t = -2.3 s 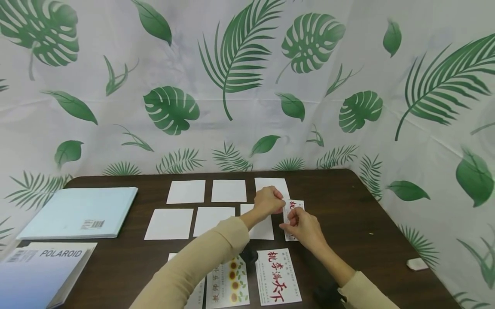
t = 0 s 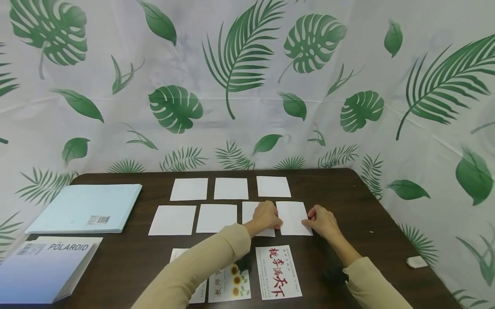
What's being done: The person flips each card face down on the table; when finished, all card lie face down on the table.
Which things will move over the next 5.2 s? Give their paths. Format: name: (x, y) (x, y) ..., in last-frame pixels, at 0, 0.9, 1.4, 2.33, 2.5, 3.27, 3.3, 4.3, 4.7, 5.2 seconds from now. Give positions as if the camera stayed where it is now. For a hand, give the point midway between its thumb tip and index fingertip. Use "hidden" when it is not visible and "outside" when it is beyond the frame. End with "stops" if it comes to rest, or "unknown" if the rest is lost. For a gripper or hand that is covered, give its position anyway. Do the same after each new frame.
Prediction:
white card with red calligraphy: (196, 289) (196, 289) (175, 271) (173, 260) (171, 258) (183, 242) (182, 242) (168, 264) stops
left hand: (281, 221) (189, 240) (174, 252) (169, 238) (170, 234) (179, 242) (178, 242) (162, 256) stops
right hand: (310, 219) (217, 239) (205, 250) (185, 252) (176, 258) (205, 238) (206, 238) (194, 261) (208, 248) (238, 244)

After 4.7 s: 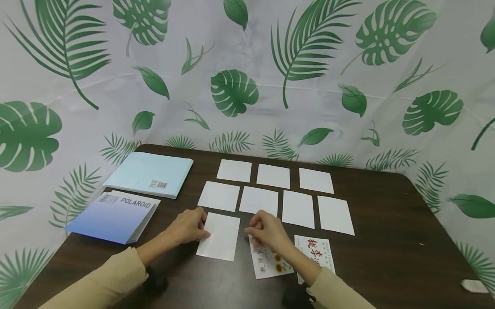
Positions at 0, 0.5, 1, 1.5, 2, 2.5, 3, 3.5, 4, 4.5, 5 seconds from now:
white card with sunflowers: (271, 252) (271, 252) (269, 250) (266, 247) (265, 244) (263, 240) (267, 240) (269, 226) (263, 238) stops
left hand: (209, 229) (209, 229) (212, 225) (251, 222) (253, 221) (253, 216) (264, 218) (256, 226) (249, 236) (249, 239) (250, 240)
right hand: (251, 229) (279, 232) (281, 232) (281, 231) (280, 227) (257, 236) (268, 235) (285, 226) (280, 239) (280, 241) (312, 233)

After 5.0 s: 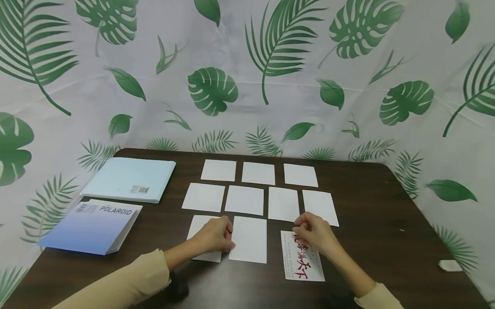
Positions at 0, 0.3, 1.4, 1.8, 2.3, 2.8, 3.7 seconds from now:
white card with red calligraphy: (302, 255) (303, 255) (300, 250) (300, 246) (301, 245) (306, 225) (302, 244)
left hand: (235, 239) (237, 234) (288, 228) (286, 223) (291, 220) (291, 230) (286, 246)
right hand: (296, 228) (313, 236) (315, 233) (295, 243) (294, 243) (321, 224) (319, 247)

